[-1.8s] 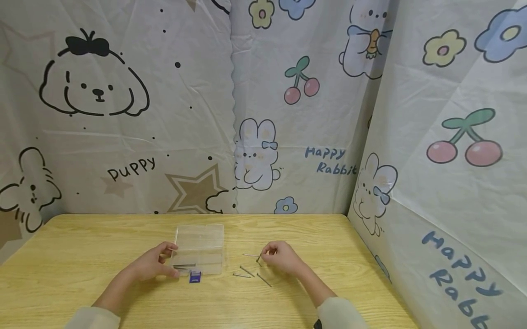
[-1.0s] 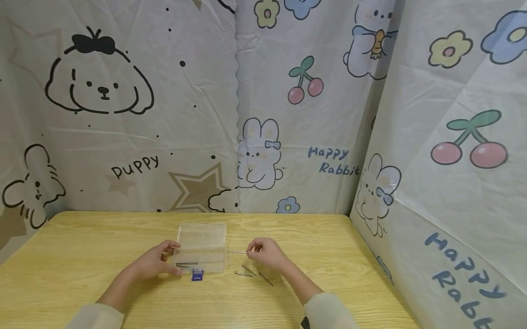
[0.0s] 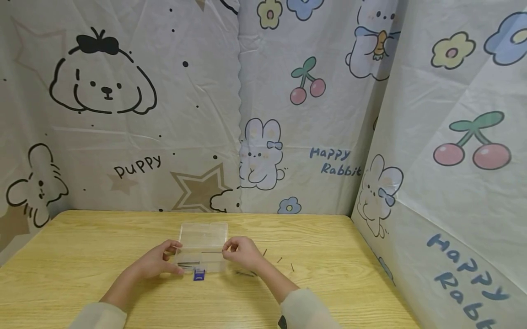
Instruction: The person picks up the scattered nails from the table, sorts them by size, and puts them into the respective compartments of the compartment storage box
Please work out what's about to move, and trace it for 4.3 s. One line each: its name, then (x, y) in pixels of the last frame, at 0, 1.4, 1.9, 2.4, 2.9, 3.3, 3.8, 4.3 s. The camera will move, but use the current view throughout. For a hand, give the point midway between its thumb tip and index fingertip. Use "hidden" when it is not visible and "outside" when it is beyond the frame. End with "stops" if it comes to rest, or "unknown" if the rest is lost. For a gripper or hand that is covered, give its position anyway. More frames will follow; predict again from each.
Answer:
long silver nail: (212, 252) (188, 258) (186, 260) (187, 262) (186, 264) hidden hidden hidden
right hand: (224, 250) (201, 256) (199, 258) (198, 259) (197, 257) (200, 254) (227, 251) (255, 248)

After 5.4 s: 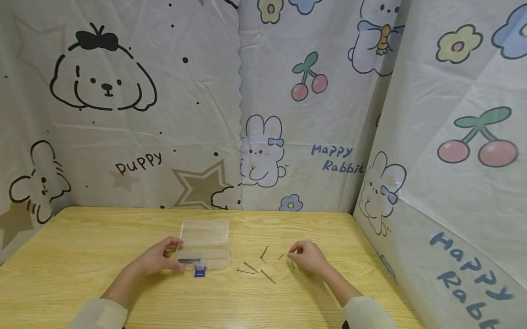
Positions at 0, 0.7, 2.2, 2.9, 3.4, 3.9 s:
short thin nail: (293, 264) (292, 265) (283, 258) (267, 260) (254, 255) (237, 254)
right hand: (288, 252) (292, 262) (284, 256) (269, 257) (257, 254) (241, 252)

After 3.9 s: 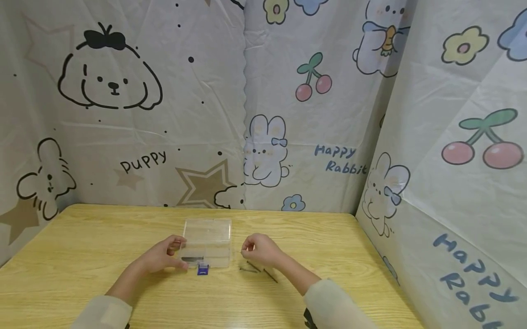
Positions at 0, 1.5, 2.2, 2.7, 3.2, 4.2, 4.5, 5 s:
short thin nail: (240, 253) (210, 257) (209, 258) hidden hidden hidden hidden hidden
right hand: (244, 251) (217, 256) (216, 256) (215, 254) (228, 246) (272, 248) (283, 250) (285, 252)

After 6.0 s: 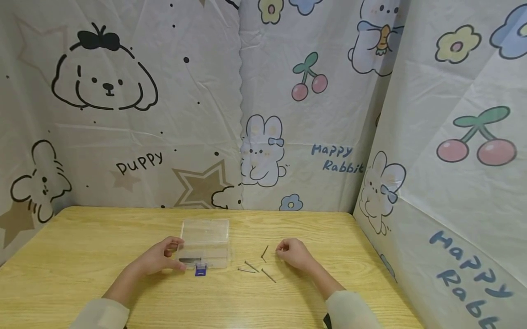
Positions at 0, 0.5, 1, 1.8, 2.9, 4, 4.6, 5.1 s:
short thin nail: (273, 253) (261, 252) (248, 252) (223, 255) (211, 259) hidden hidden hidden
right hand: (276, 250) (263, 248) (251, 248) (227, 252) (216, 256) (229, 250) (255, 251) (265, 257)

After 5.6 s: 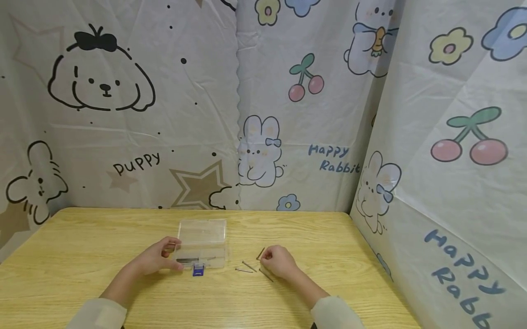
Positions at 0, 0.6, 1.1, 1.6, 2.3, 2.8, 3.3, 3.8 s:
short thin nail: (259, 259) (258, 251) (256, 248) (255, 248) (244, 248) (230, 251) (217, 255) (210, 257)
right hand: (261, 258) (260, 252) (259, 249) (259, 248) (248, 249) (234, 251) (222, 254) (216, 256)

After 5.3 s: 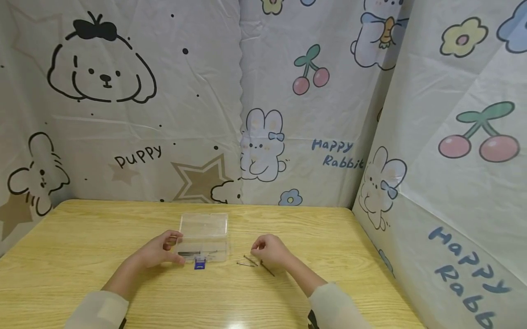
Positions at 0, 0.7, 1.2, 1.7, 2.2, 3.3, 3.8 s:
long silver nail: (268, 270) (268, 270) (268, 270) (266, 273) (267, 267) (242, 247) (233, 242)
right hand: (252, 250) (271, 264) (274, 272) (273, 271) (275, 267) (250, 247) (242, 243)

